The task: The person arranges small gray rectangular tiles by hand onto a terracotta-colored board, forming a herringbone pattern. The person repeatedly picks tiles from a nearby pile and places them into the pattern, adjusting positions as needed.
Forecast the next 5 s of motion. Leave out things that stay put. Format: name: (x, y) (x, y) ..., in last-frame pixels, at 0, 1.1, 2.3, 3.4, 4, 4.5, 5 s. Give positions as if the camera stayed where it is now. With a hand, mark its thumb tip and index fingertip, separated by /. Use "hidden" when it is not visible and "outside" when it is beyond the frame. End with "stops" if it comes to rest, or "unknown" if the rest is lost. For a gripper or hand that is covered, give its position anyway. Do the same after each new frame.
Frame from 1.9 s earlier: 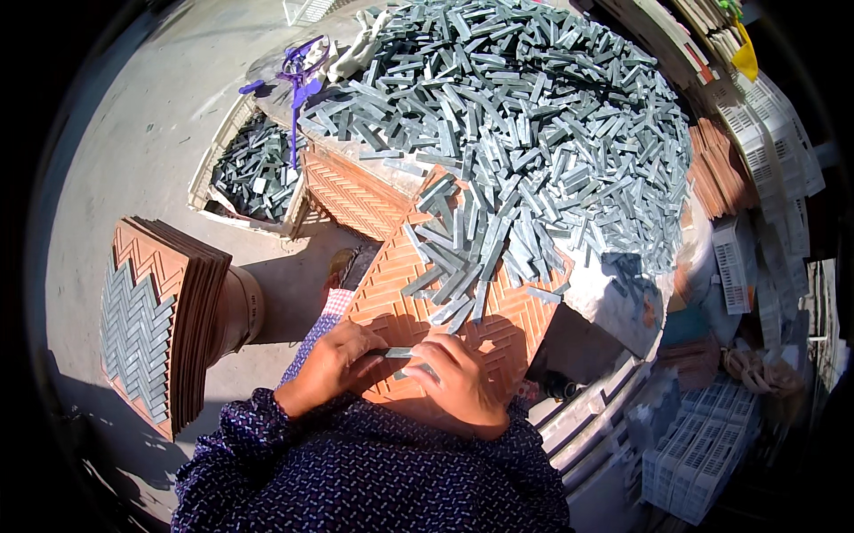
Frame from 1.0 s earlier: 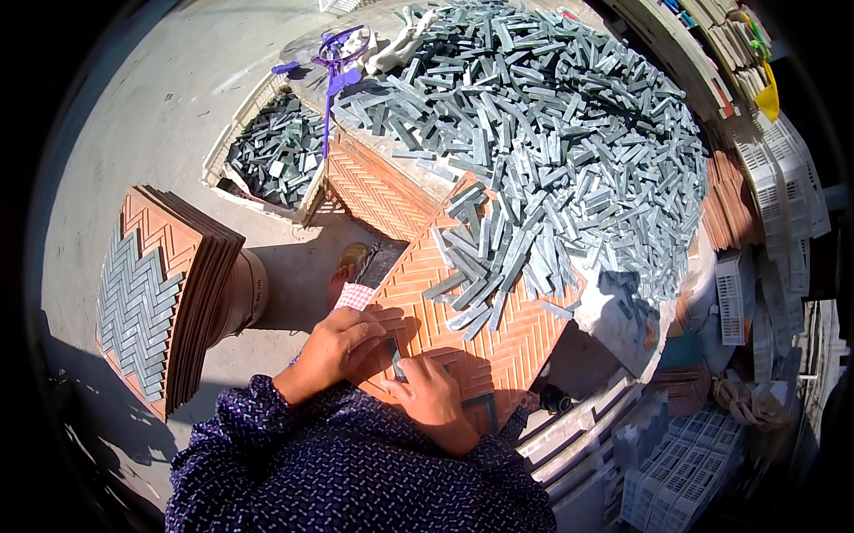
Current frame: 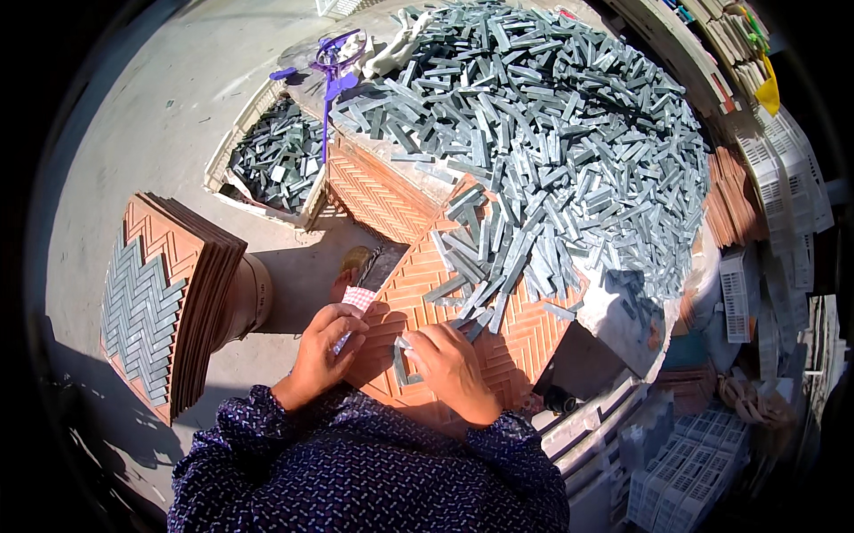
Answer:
gray rectangular tile: (403, 344) (376, 339) stops
gray rectangular tile: hidden hidden (447, 290) (435, 292) (406, 344) (410, 353) (410, 353)
gray rectangular tile: hidden hidden hidden hidden hidden (441, 303) (416, 338)
left hand: (362, 345)/(363, 330) (360, 355)/(362, 342) (355, 328)/(355, 320) (370, 336)/(371, 328) (373, 334)/(375, 326) (388, 317)/(394, 303) (397, 275)/(408, 258)
right hand: (414, 357)/(413, 337) (394, 335)/(390, 326) (424, 338)/(418, 325) (451, 293)/(448, 281) (403, 361)/(418, 348) (438, 313)/(443, 296) (418, 327)/(415, 310)

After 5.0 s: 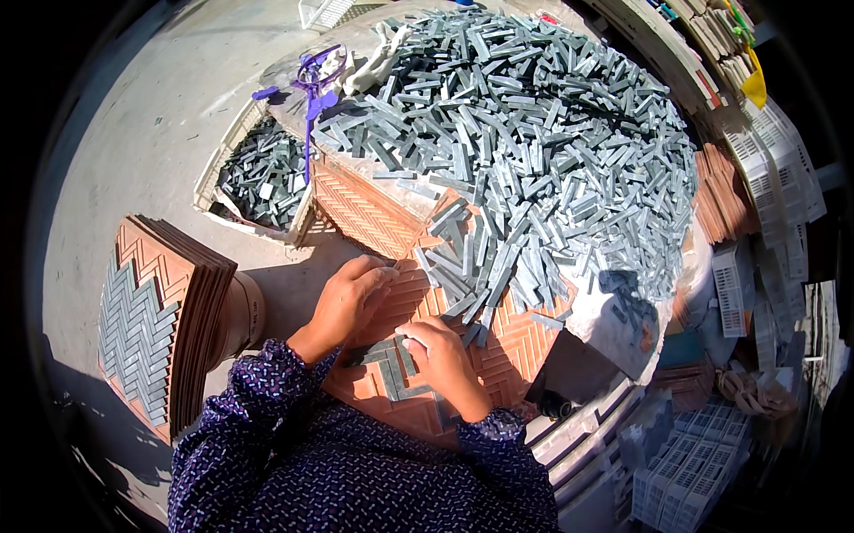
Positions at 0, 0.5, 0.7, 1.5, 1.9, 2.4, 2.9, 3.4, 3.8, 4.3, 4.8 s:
gray rectangular tile: (424, 264) (428, 260) (417, 278) (383, 334) (385, 332) (385, 333) hidden hidden hidden hidden hidden
gray rectangular tile: hidden hidden (430, 335) (405, 340) (410, 338) (407, 339) (408, 336) (415, 340) (408, 342) stops
left hand: (384, 291)/(394, 274) (411, 262)/(429, 244) (392, 277)/(398, 265) (361, 348)/(364, 337) (363, 346)/(367, 332) (364, 343)/(367, 331) (369, 338)/(384, 323) (368, 341)/(382, 326) (370, 342)/(380, 329) (374, 338)/(380, 330) (444, 322)/(443, 298)
right hand: (408, 342)/(404, 325) (405, 358)/(404, 347) (425, 339)/(426, 329) (407, 357)/(417, 348) (410, 360)/(417, 346) (409, 364)/(413, 344) (402, 350)/(415, 333) (410, 352)/(417, 338) (411, 358)/(414, 334) (412, 366)/(417, 334) (453, 352)/(470, 336)

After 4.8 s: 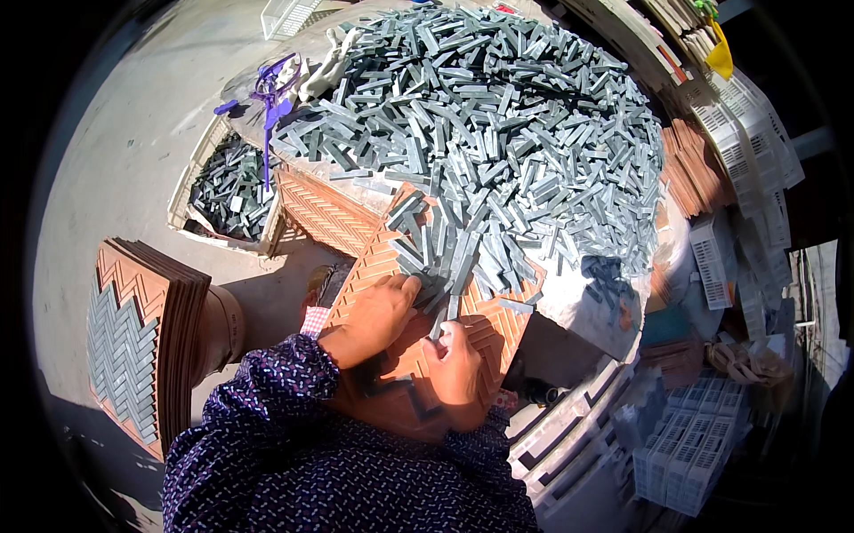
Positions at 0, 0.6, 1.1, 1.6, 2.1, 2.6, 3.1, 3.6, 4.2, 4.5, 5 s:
gray rectangular tile: (438, 324) (411, 372) (402, 374) (400, 373) (394, 377) (394, 376) (396, 374) hidden hidden hidden hidden
gray rectangular tile: (427, 293) (348, 320) (349, 319) (349, 320) (352, 319) stops
left hand: (414, 316)/(410, 292) (336, 329)/(341, 312) (333, 332)/(340, 314) (331, 331)/(338, 316) (336, 333)/(339, 320) (346, 330)/(349, 318) (361, 350)/(362, 343) (377, 373)/(385, 361) stops
right hand: (426, 346)/(443, 329) (431, 373)/(427, 361) (430, 374)/(418, 362) (424, 370)/(416, 361) (415, 377)/(407, 367) (417, 371)/(406, 361) (421, 351)/(412, 340) (427, 362)/(419, 352) (423, 361)/(417, 351) (423, 353)/(424, 344) (460, 343)/(464, 333)

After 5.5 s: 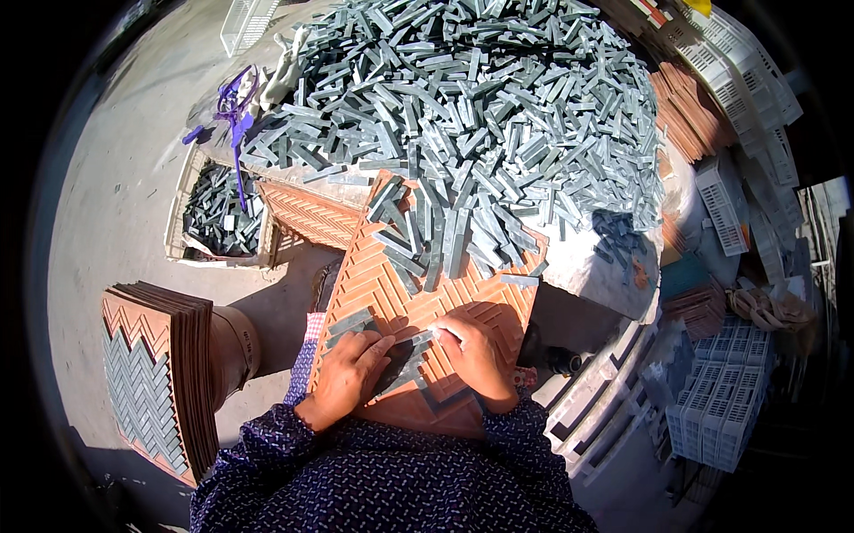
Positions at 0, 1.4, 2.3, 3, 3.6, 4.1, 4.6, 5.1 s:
gray rectangular tile: (404, 263) (404, 263) (404, 264) (421, 317) (424, 312) (424, 312) hidden hidden
gray rectangular tile: hidden (406, 277) (406, 277) (406, 277) (406, 277) (418, 280) (446, 298) (426, 300)
left hand: (384, 360)/(390, 342) (384, 356)/(385, 342) (400, 362)/(408, 348) (396, 359)/(402, 340) (420, 372)/(418, 322) (414, 370)/(414, 320) (408, 357)/(414, 313) (402, 329)/(403, 317)
right hand: (438, 333)/(437, 326) (441, 332)/(432, 321) (413, 292)/(422, 277) (440, 313)/(433, 300) (438, 301)/(432, 287) (434, 286)/(427, 269) (454, 309)/(458, 294) (435, 311)/(440, 296)

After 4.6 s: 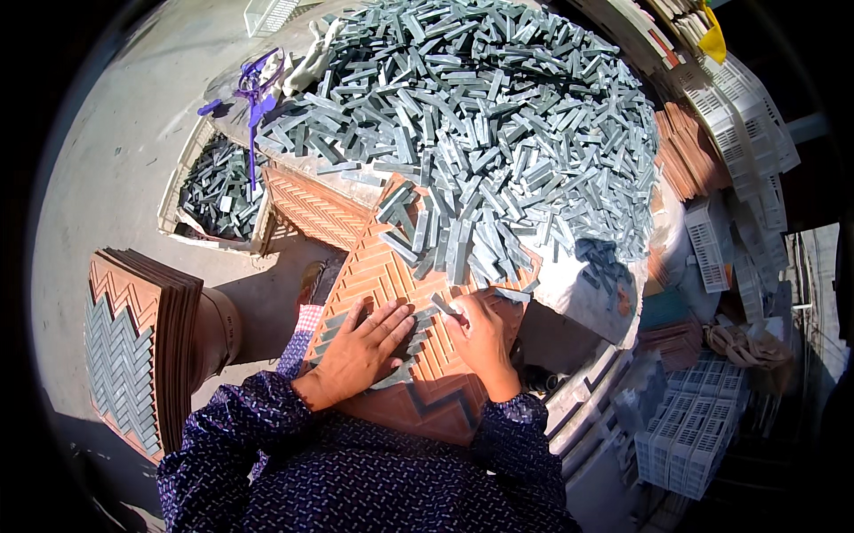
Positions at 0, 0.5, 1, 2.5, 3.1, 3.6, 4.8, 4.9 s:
gray rectangular tile: (443, 305) (423, 305) (421, 314) hidden hidden hidden hidden hidden
gray rectangular tile: hidden hidden (445, 318) (384, 319) hidden hidden hidden hidden
gray rectangular tile: hidden hidden hidden hidden (404, 269) (401, 276) (387, 295) (384, 304)
left hand: (398, 359)/(409, 316) (395, 330)/(399, 319) (401, 382)/(409, 339) (374, 397)/(381, 373) (375, 351)/(380, 306) (387, 375)/(387, 323) (376, 374)/(384, 332) (378, 374)/(386, 331)
right hand: (448, 316)/(454, 302) (429, 317)/(436, 303) (452, 328)/(460, 319) (386, 336)/(393, 316) (401, 294)/(402, 274) (406, 290)/(411, 283) (391, 300)/(392, 280) (393, 296)/(395, 277)

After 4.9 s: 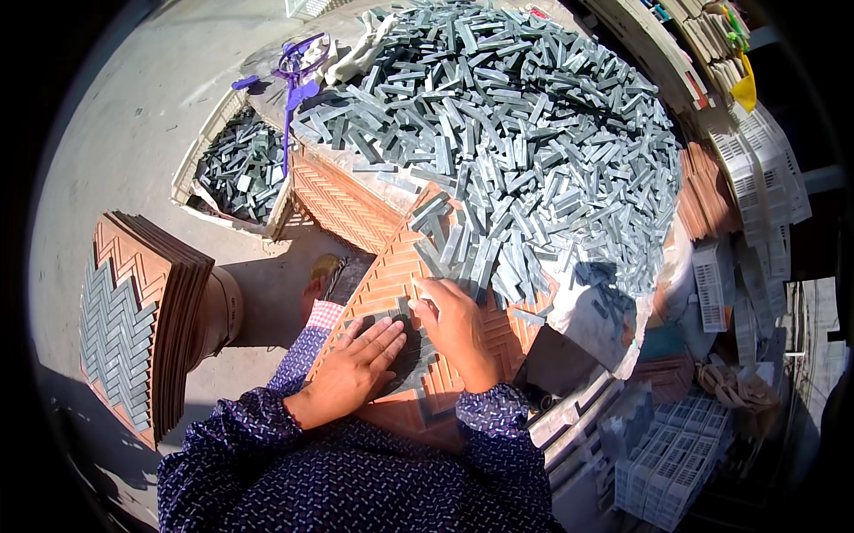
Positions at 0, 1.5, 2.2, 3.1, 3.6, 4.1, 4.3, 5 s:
gray rectangular tile: hidden (431, 259) (429, 275) (411, 295) (415, 303) stops
gray rectangular tile: hidden hidden hidden hidden (457, 277) (437, 299) (390, 310) (377, 297)
left hand: (388, 377)/(404, 336) (392, 377)/(407, 338) (393, 376)/(408, 340) (393, 376)/(408, 338) (396, 380)/(413, 345) (385, 376)/(398, 348) (359, 343)/(368, 322) (361, 312)/(359, 307)
right hand: (415, 303)/(419, 284) (435, 274)/(444, 267) (429, 291)/(440, 283) (421, 295)/(422, 276) (450, 287)/(467, 288) (445, 317)/(449, 303) (411, 316)/(409, 302) (446, 273)/(458, 266)

